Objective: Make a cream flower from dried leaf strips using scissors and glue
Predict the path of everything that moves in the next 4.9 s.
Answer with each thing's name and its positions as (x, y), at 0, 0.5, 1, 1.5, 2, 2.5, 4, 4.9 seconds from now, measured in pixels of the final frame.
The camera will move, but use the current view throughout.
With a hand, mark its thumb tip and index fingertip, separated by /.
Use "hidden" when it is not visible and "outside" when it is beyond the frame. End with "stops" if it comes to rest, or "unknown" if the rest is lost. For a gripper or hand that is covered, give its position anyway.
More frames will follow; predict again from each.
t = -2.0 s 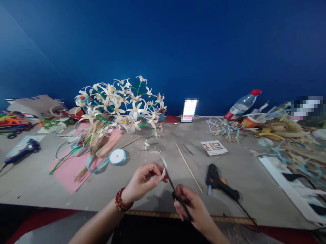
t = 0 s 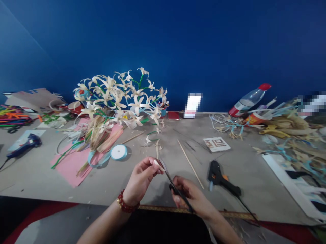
right hand: (173, 196)/(177, 192) (169, 198)/(177, 192) (169, 197)/(177, 191) (168, 197)/(179, 191) (170, 197)/(180, 191) (171, 192)/(183, 186) (175, 190)/(186, 187) (175, 190)/(188, 188)

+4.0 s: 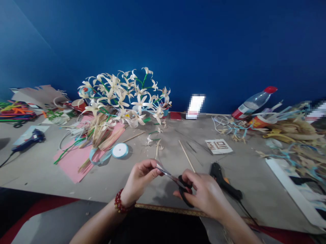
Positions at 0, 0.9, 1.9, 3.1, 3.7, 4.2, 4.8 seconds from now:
black-handled scissors: (176, 180) (176, 180) (175, 180) (182, 163) (184, 164) (174, 183) (174, 185)
cream leaf petal piece: (160, 169) (160, 168) (161, 170) (169, 177) (165, 170) (160, 165) (160, 166)
left hand: (162, 168)/(160, 172) (162, 169)/(160, 172) (163, 172)/(163, 174) (165, 175)/(165, 177) (166, 170)/(165, 174) (163, 167)/(161, 172) (164, 168)/(160, 172)
right hand: (175, 191)/(186, 188) (175, 190)/(188, 189) (175, 192)/(188, 188) (170, 179)/(177, 169) (167, 176)/(175, 168) (175, 198)/(179, 194) (170, 198)/(181, 195)

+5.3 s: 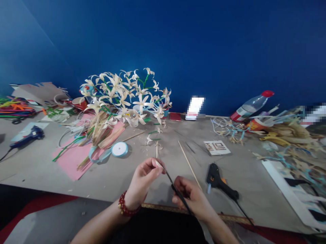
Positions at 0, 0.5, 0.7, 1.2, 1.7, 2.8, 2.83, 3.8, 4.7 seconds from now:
black-handled scissors: (173, 184) (173, 184) (173, 184) (173, 183) (173, 183) (171, 171) (171, 170) stops
long wooden stick: (191, 166) (191, 166) (191, 166) (191, 166) (191, 166) (191, 166) (191, 166) (173, 171) (174, 175)
cream leaf petal piece: (159, 166) (160, 166) (160, 165) (160, 165) (160, 165) (160, 167) (161, 166) (169, 171) (172, 168)
left hand: (163, 167)/(160, 171) (164, 167)/(160, 171) (164, 167)/(160, 170) (163, 167)/(160, 171) (162, 166)/(161, 170) (160, 168)/(157, 172) (161, 168)/(157, 172) (170, 172)/(168, 175) (166, 173)/(165, 178)
right hand: (171, 197)/(180, 194) (172, 199)/(179, 194) (172, 198)/(179, 194) (172, 196)/(180, 193) (172, 195)/(177, 192) (176, 180)/(179, 175) (176, 178)/(180, 174) (170, 169)/(173, 178) (170, 171)/(172, 183)

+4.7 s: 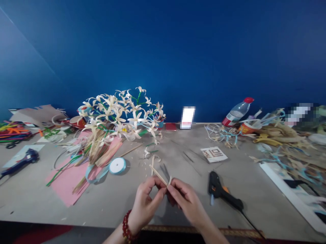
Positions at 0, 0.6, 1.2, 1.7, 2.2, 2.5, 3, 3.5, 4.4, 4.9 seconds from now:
long wooden stick: (171, 189) (169, 197) (167, 193) (168, 206) (169, 199) (168, 199) (194, 187) (168, 199) (179, 188) (179, 184)
cream leaf petal piece: (170, 182) (167, 196) (170, 188) (167, 200) (170, 193) (167, 195) (160, 188) (164, 196) (166, 192) (168, 187)
left hand: (164, 187)/(164, 192) (165, 196)/(164, 200) (162, 191)/(161, 195) (164, 204)/(165, 207) (163, 196)/(161, 200) (163, 200)/(163, 202) (155, 187)/(153, 192) (161, 197)/(161, 200) (165, 190)/(164, 188) (165, 188)/(167, 189)
right hand: (168, 185)/(171, 198) (167, 192)/(170, 208) (167, 193)/(165, 202) (167, 203)/(173, 223) (166, 198)/(164, 208) (166, 197)/(171, 221) (192, 186)/(192, 208) (165, 195)/(175, 221) (167, 194)/(171, 195) (168, 188)/(169, 190)

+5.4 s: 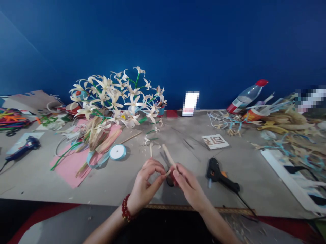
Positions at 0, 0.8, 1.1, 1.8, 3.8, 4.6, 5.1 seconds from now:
long wooden stick: (177, 171) (195, 180) (170, 180) (191, 162) stops
cream leaf petal piece: (168, 173) (160, 172) (168, 176) (165, 170) hidden hidden hidden
narrow cream leaf strip: (151, 150) (151, 150) (151, 150) (151, 150) (134, 154) (162, 168) (167, 168)
left hand: (165, 175)/(166, 177) (160, 174)/(159, 178) (165, 179)/(164, 180) (163, 172)/(161, 174) unknown
right hand: (172, 171)/(172, 180) (188, 178)/(196, 199) (166, 178)/(176, 191) (186, 160)/(185, 156) (146, 160)/(145, 162) (165, 169)/(164, 174) (171, 169)/(170, 174)

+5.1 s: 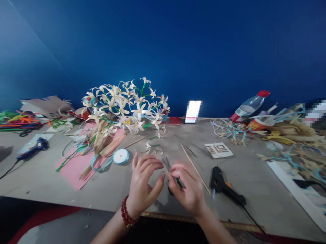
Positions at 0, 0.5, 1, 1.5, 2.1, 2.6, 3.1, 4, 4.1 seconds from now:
left hand: (158, 173)/(162, 170) (152, 170)/(157, 168) (153, 171)/(158, 171) (156, 171)/(162, 171) (165, 175)/(168, 174) (163, 174)/(166, 172) (167, 175)/(171, 179) (162, 178)/(168, 184) (161, 177)/(166, 184)
right hand: (173, 175)/(172, 180) (175, 174)/(174, 179) (178, 174)/(176, 179) (178, 176)/(176, 181) (176, 176)/(175, 181) (178, 176)/(177, 181) (174, 177)/(171, 177) (179, 173)/(177, 177) (184, 171)/(181, 173)

